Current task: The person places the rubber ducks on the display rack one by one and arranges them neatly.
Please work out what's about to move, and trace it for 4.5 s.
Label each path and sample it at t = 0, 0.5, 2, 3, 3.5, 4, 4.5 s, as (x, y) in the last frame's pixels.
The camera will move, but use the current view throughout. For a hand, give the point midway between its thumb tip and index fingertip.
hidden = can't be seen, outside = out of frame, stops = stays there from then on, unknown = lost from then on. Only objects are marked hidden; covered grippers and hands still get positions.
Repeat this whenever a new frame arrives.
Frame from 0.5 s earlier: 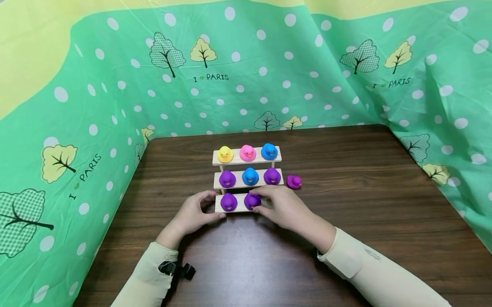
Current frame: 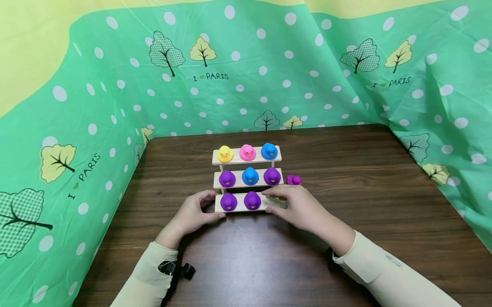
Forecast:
magenta-purple rubber duck: (294, 181) (294, 181) (293, 181) (297, 176) (297, 177) (292, 186) (288, 192)
right hand: (272, 202) (294, 192) (303, 182) (306, 176) (306, 178) (301, 188) (297, 194)

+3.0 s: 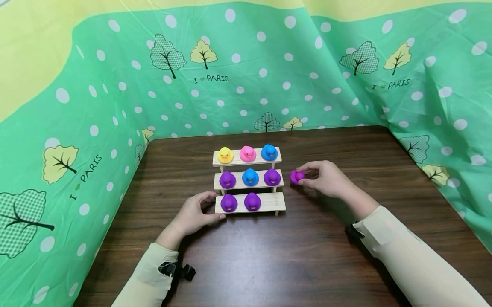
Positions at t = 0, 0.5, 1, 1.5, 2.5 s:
magenta-purple rubber duck: (297, 177) (297, 178) (292, 187) (288, 193) hidden
right hand: (306, 177) (306, 179) (301, 189) (297, 195) unknown

